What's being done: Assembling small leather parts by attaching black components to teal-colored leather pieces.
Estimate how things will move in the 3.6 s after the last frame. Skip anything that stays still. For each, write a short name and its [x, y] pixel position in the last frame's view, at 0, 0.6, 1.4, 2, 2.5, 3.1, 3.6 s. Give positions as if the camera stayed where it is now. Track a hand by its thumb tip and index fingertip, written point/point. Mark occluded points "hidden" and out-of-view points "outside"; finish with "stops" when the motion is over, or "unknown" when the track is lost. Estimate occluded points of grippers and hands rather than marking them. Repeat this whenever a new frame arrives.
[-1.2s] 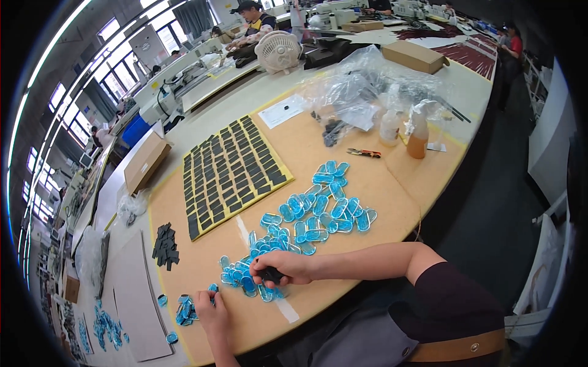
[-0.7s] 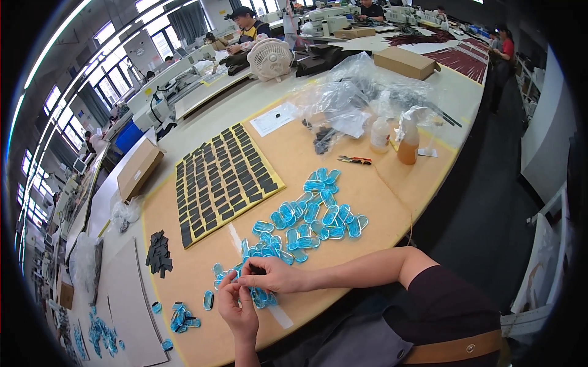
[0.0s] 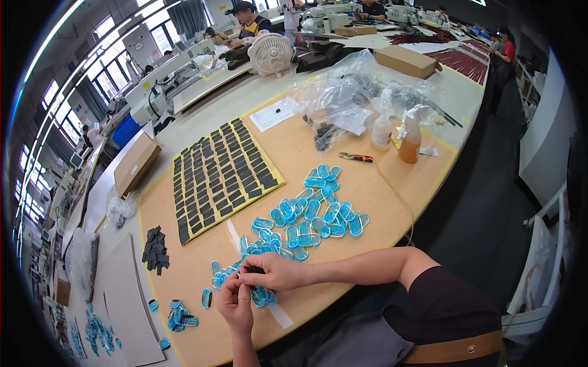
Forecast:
bunch of black leather strips: [254, 270] [254, 272] [259, 282] [262, 269] [263, 271] [260, 270] [265, 267]
left hand: [244, 285]/[244, 281] [245, 288]/[241, 286] [261, 297]/[263, 294] [255, 294]/[249, 294] [251, 293]/[245, 289] [232, 286]/[223, 276] [250, 283]/[224, 270]
right hand: [244, 279]/[246, 279] [244, 276]/[247, 281] [246, 272]/[251, 285] [246, 258]/[248, 266] [246, 258]/[242, 269] [245, 253]/[244, 272] [252, 250]/[267, 273]

